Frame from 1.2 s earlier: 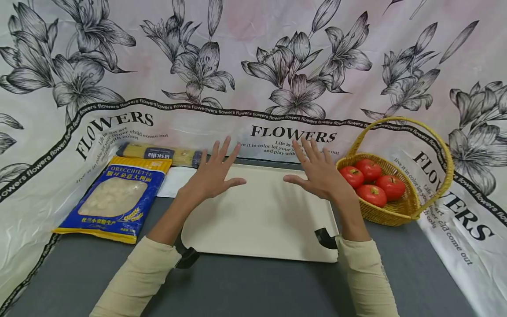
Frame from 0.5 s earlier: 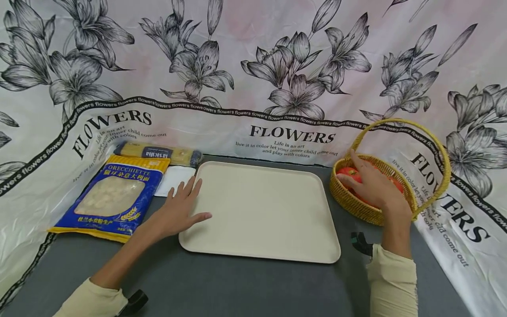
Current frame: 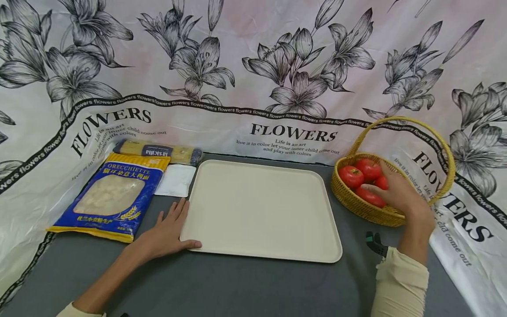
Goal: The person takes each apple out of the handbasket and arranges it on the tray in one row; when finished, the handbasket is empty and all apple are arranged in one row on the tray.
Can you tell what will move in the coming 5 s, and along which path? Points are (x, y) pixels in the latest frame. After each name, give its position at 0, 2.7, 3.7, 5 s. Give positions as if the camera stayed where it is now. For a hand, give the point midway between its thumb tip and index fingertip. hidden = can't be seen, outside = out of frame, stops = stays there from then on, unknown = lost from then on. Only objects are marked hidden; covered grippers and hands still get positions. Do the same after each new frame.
red apple: (370, 195) (373, 188) (358, 162) (262, 149)
right hand: (371, 171) (375, 179) (356, 156) (261, 148)

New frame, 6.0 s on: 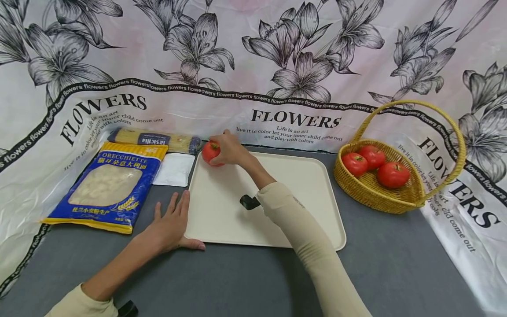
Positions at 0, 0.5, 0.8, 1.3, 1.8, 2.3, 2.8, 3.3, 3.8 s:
right hand: (214, 151) (210, 148) (210, 147) (216, 141) (243, 134) (280, 127) (339, 121) (356, 130) (359, 144)

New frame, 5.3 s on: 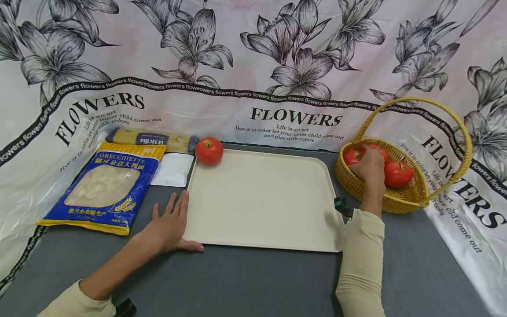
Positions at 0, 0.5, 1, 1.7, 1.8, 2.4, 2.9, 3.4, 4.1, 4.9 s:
red apple: hidden (365, 152) (369, 145) (343, 136) (339, 136) (315, 136) (298, 138) (271, 144) (245, 157) (244, 155)

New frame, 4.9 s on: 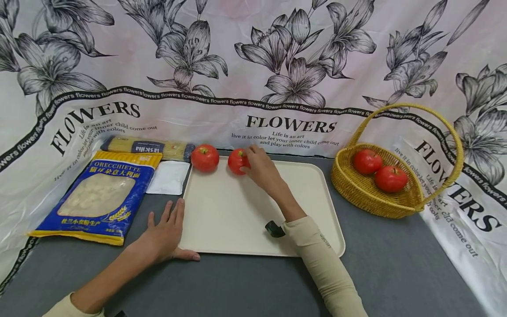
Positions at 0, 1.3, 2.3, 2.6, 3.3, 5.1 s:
right hand: (246, 163) (250, 157) (265, 147) (273, 143) (327, 129) unknown

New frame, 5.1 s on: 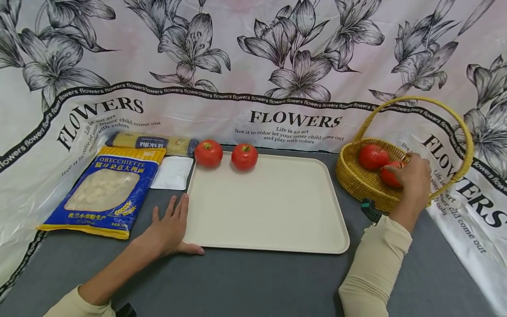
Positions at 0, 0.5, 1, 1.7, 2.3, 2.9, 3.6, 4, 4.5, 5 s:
red apple: hidden hidden (388, 176) (388, 159) (375, 153) (350, 143) (320, 147) (291, 156) (277, 161) (280, 159)

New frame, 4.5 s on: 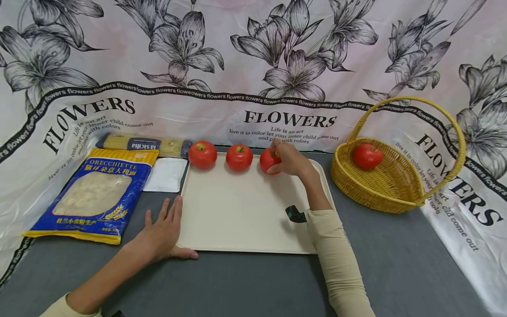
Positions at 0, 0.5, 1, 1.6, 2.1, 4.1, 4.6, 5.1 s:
right hand: (273, 162) (277, 162) (276, 156) (282, 150) (309, 139) (368, 157) (371, 157) (379, 151)

